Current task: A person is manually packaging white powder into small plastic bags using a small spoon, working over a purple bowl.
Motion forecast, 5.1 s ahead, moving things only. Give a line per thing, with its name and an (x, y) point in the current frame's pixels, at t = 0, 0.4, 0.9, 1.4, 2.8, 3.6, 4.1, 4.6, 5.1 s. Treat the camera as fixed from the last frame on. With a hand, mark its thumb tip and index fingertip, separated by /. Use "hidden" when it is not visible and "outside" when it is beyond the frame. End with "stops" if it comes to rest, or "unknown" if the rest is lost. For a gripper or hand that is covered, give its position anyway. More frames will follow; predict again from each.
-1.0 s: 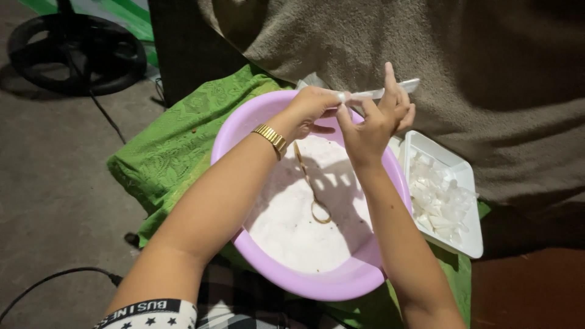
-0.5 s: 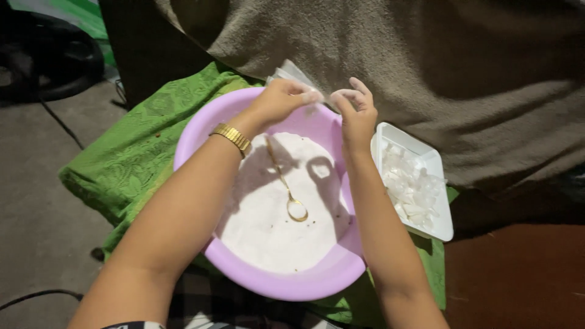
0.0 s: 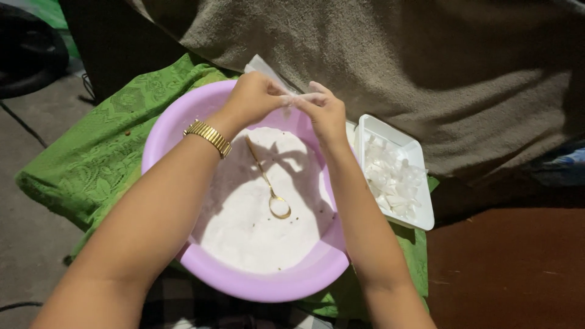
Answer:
small knotted plastic bag of powder: (290, 100) (296, 88) (299, 92) (393, 87) hidden hidden hidden hidden hidden
long empty clear plastic bag: hidden hidden hidden hidden (321, 102) (298, 110) (300, 100) (292, 85) (298, 109)
left hand: (291, 102)/(289, 99) (290, 87)/(287, 96) (291, 114)/(287, 108) (294, 103)/(281, 90) (285, 118)/(285, 107) (308, 119)/(304, 77) (310, 103)/(297, 110) (291, 83)/(270, 101) (290, 110)/(286, 122)
right hand: (291, 100)/(296, 97) (308, 85)/(307, 86) (315, 84)/(317, 83) (407, 90)/(413, 95) (338, 98)/(340, 99) (310, 100)/(315, 75) (343, 77)/(338, 83) (336, 81)/(316, 91) (350, 83)/(340, 82)

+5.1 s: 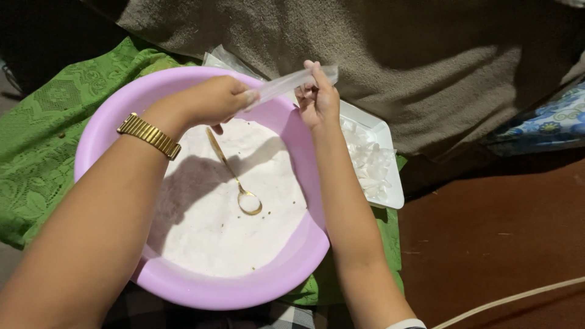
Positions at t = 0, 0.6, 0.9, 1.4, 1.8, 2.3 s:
long empty clear plastic bag: (261, 93) (224, 112) (218, 108) (212, 97) (214, 90) (208, 87)
small gold spoon: (234, 176) (234, 176) (240, 176) (266, 109) (271, 98) (248, 120)
left hand: (251, 95)/(249, 108) (261, 83)/(242, 94) (253, 76)/(249, 83) (248, 80)/(250, 76) (250, 75)/(245, 85) (242, 68)/(240, 71)
right hand: (315, 63)/(305, 63) (267, 99)/(259, 106) (218, 153)/(231, 151) (280, 74)/(276, 81) (301, 64)/(286, 77) (274, 87)/(270, 95)

